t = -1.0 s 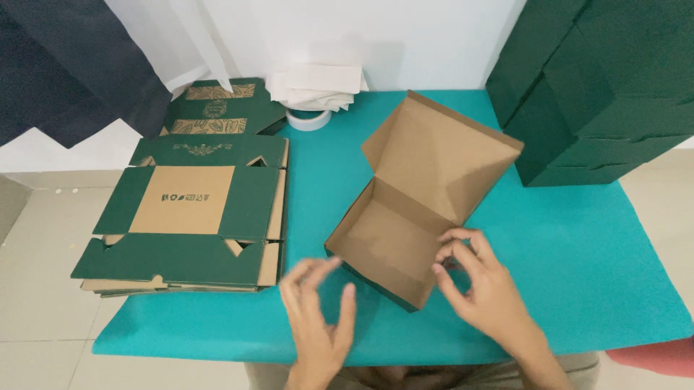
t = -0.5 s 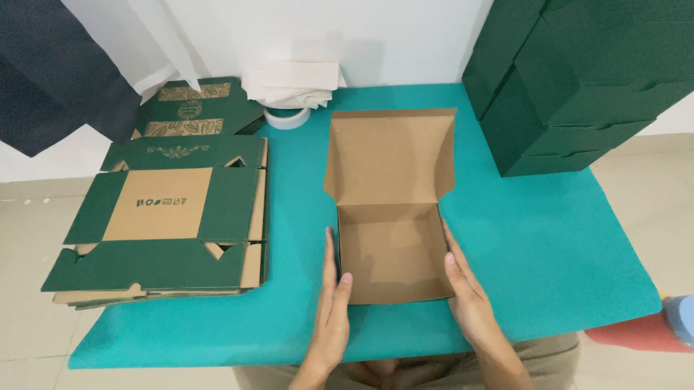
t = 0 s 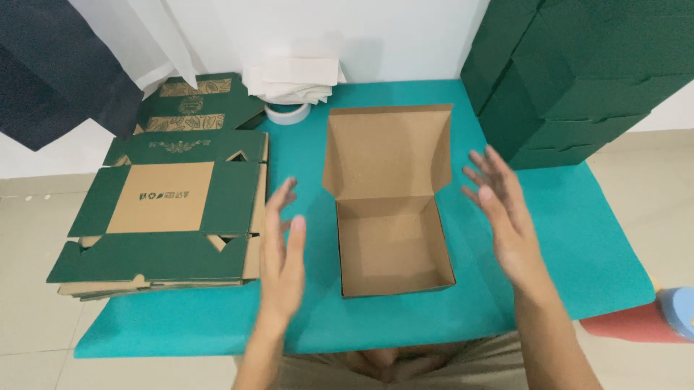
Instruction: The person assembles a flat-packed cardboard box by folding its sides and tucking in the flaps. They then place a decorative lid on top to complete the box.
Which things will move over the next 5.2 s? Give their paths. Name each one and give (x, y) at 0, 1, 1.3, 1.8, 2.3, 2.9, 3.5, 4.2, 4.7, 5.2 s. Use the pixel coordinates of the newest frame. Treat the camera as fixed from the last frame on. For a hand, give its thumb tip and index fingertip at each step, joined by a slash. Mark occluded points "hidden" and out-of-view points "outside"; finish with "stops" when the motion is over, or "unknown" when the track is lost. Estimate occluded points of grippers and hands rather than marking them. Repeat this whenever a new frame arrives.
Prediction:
green cardboard box with leaf-patterned hinged lid: (390, 211) (397, 230) (401, 222) (401, 238) (397, 241) (397, 243) (396, 243) (397, 241) (399, 238) (396, 234)
left hand: (298, 217)/(289, 181) (318, 211)/(328, 193) (320, 203)/(327, 180) (319, 238)/(335, 215) (323, 274)/(332, 232) (332, 276)/(336, 241) (334, 274)/(337, 237) (326, 279)/(340, 244) (356, 283)/(355, 248) (353, 277)/(337, 233)
right hand: (484, 189)/(487, 151) (475, 206)/(481, 176) (425, 192)/(479, 143) (483, 249)/(452, 216) (474, 253)/(448, 230) (466, 271)/(448, 242) (470, 270)/(448, 243) (484, 286)/(452, 245) (453, 278)/(442, 257) (455, 279)/(445, 252)

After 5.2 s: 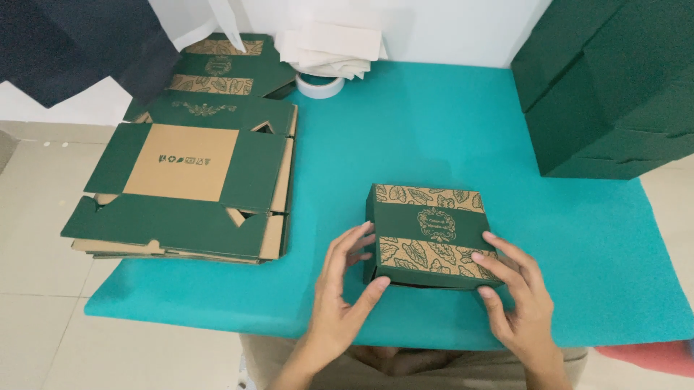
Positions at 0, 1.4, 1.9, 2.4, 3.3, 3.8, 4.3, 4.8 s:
left hand: (383, 275)/(367, 226) (380, 284)/(382, 249) (378, 283)/(381, 251) (376, 284)/(376, 257) (381, 288)/(379, 257) (387, 289)/(398, 264) (417, 226)/(411, 189) (418, 226)/(407, 181)
right hand: (487, 288)/(479, 257) (491, 282)/(469, 261) (487, 285)/(463, 262) (495, 280)/(491, 270) (494, 283)/(491, 279) (467, 288)/(473, 271) (460, 231)/(466, 186) (430, 226)/(437, 184)

